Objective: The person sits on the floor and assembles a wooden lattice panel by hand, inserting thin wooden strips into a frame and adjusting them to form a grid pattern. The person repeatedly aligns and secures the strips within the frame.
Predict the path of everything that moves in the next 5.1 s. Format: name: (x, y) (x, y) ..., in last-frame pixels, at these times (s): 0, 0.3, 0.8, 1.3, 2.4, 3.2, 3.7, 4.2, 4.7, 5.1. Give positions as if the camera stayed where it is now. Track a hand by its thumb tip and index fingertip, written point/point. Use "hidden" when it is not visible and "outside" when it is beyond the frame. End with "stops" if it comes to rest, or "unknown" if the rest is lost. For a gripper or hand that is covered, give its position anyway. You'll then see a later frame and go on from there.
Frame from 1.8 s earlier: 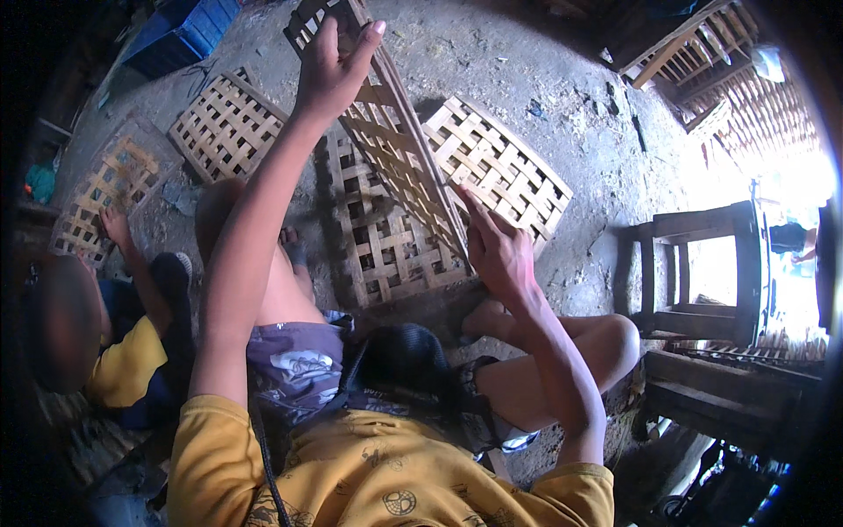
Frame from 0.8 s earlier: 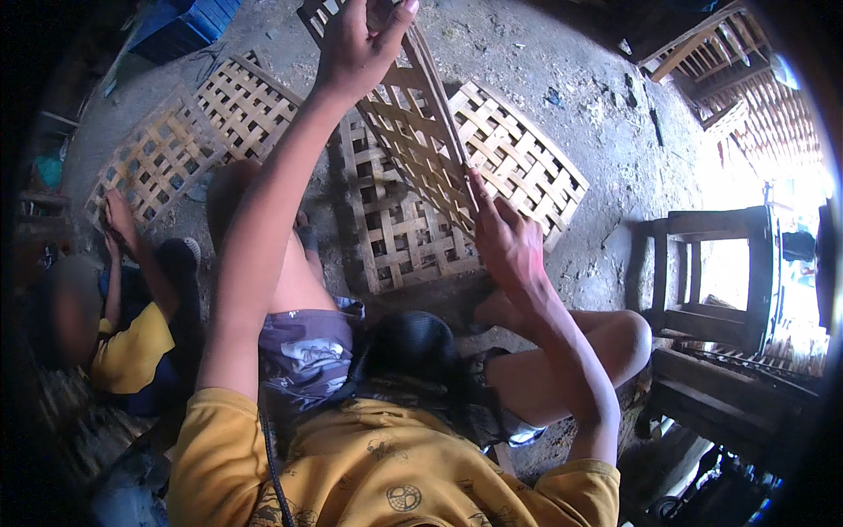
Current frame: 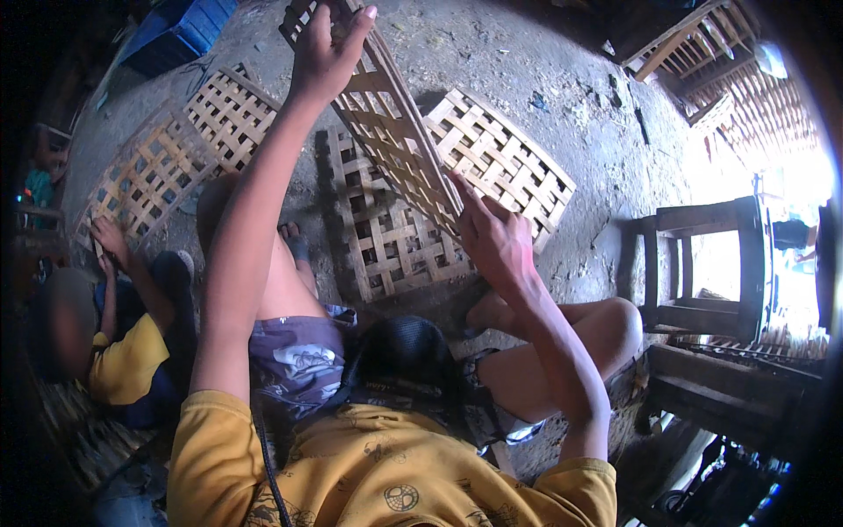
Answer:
woven bamboo lattice panel: (387, 129) (385, 133) (392, 138) (397, 137) (388, 137) (381, 139) (382, 135) (376, 136) (358, 131) (360, 134)
left hand: (366, 11)/(355, 8) (365, 14)/(354, 8) (359, 7)/(350, 5) (351, 10)/outside (361, 2)/outside (331, 15)/(322, 5) (342, 5)/outside (350, 1)/outside (294, 17)/(287, 10) (307, 10)/outside
right hand: (471, 215)/(457, 169) (474, 218)/(455, 176) (500, 254)/(483, 244) (473, 208)/(455, 177) (466, 220)/(451, 184) (474, 230)/(459, 195) (459, 222)/(441, 185) (459, 224)/(443, 184) (485, 247)/(469, 233) (476, 225)/(455, 204)

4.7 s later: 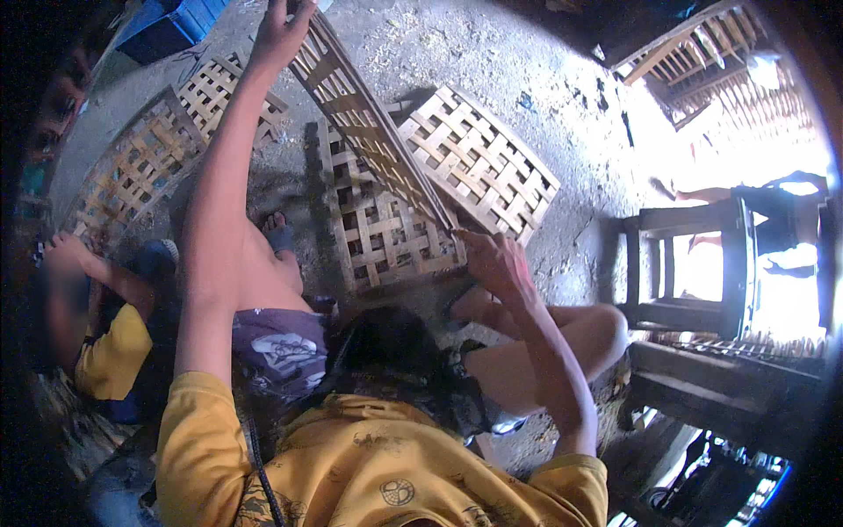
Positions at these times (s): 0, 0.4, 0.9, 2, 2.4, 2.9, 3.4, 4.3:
woven bamboo lattice panel: (358, 121) (362, 123) (375, 131) (379, 138) (373, 134) (365, 131) (378, 130) (374, 124)
left hand: (305, 6)/outside outside (323, 2)/(317, 1) outside outside (308, 1)/(309, 1) (325, 5)/outside (333, 8)/outside
right hand: (476, 241)/(461, 227) (469, 218)/(449, 197) (478, 270)/(475, 263) (455, 231)/(453, 196) (461, 246)/(459, 213) (490, 269)/(492, 260) (465, 219)/(460, 208) (448, 199)/(435, 164)

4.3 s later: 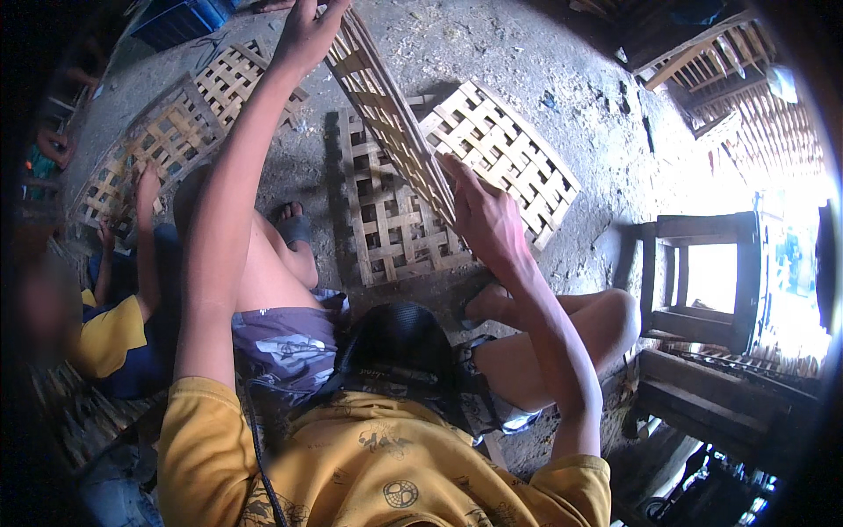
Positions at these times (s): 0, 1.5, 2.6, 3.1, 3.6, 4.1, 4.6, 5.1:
right hand: (461, 192)/(448, 155) (483, 230)/(463, 204) (485, 218)/(468, 179) (498, 239)/(483, 211) (499, 238)/(479, 219) (498, 230)/(482, 204) (499, 232)/(484, 204) (518, 248)/(520, 243)

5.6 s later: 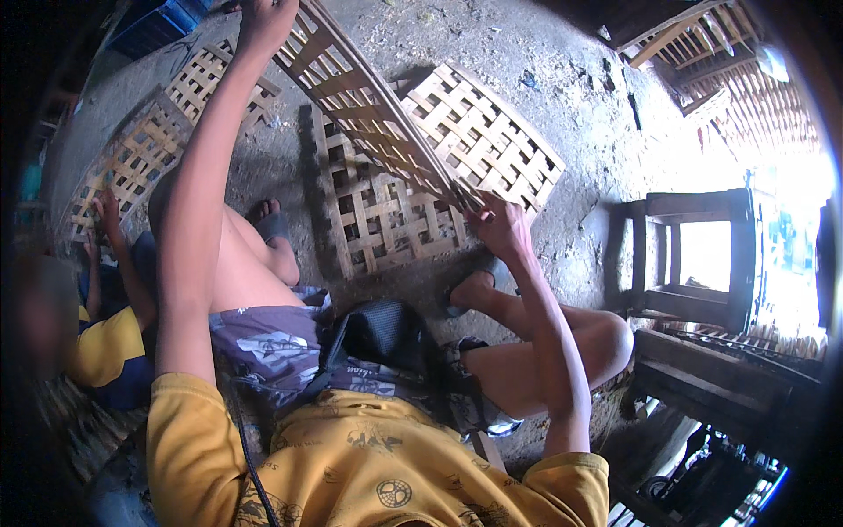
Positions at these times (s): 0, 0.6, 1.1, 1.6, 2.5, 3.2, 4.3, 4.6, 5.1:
right hand: (469, 213)/(475, 194) (477, 210)/(479, 206) (489, 208)/(493, 203) (476, 201)/(480, 195) (480, 194)/(480, 184) (482, 199)/(483, 194) (489, 198)/(495, 204) (499, 195)/(508, 205) (490, 194)/(494, 190)

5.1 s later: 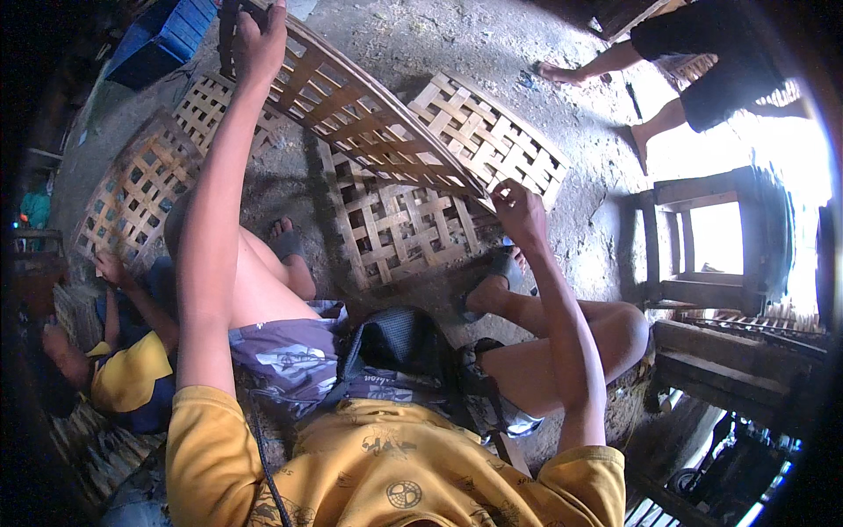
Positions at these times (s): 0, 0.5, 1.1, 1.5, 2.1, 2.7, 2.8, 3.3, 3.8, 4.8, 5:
right hand: (493, 197)/(497, 192) (486, 199)/(487, 194) (500, 219)/(502, 216) (490, 197)/(491, 190) (510, 199)/(507, 199) (506, 199)/(502, 198) (507, 200)/(501, 200) (504, 198)/(502, 193) (499, 205)/(497, 203) (503, 202)/(502, 197) (502, 199)/(502, 193)

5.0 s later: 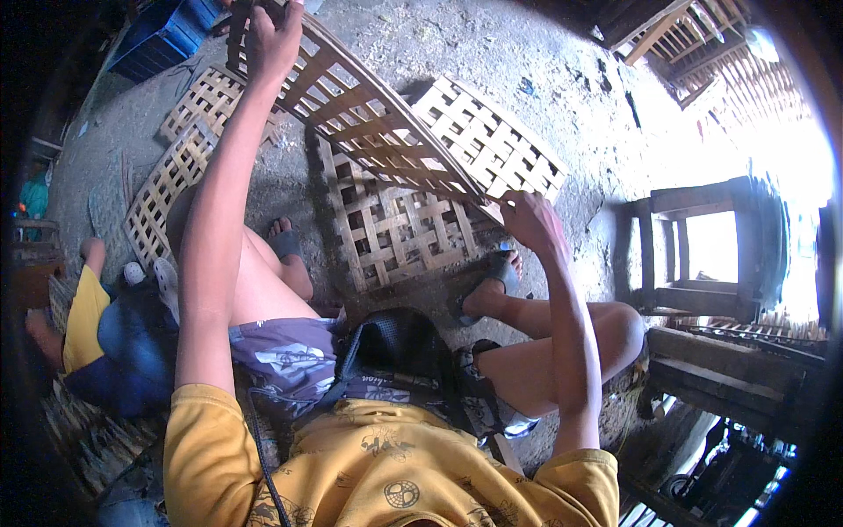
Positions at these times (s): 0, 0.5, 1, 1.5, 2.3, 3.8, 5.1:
left hand: (288, 2)/outside (276, 3)/outside outside (297, 3)/outside (284, 2)/outside outside (269, 7)/(237, 6)
right hand: (504, 205)/(504, 199) (497, 202)/(498, 202) (497, 213)/(495, 210) (508, 209)/(511, 213) (484, 206)/(485, 198) (480, 202)/(484, 195) (474, 199)/(475, 187)

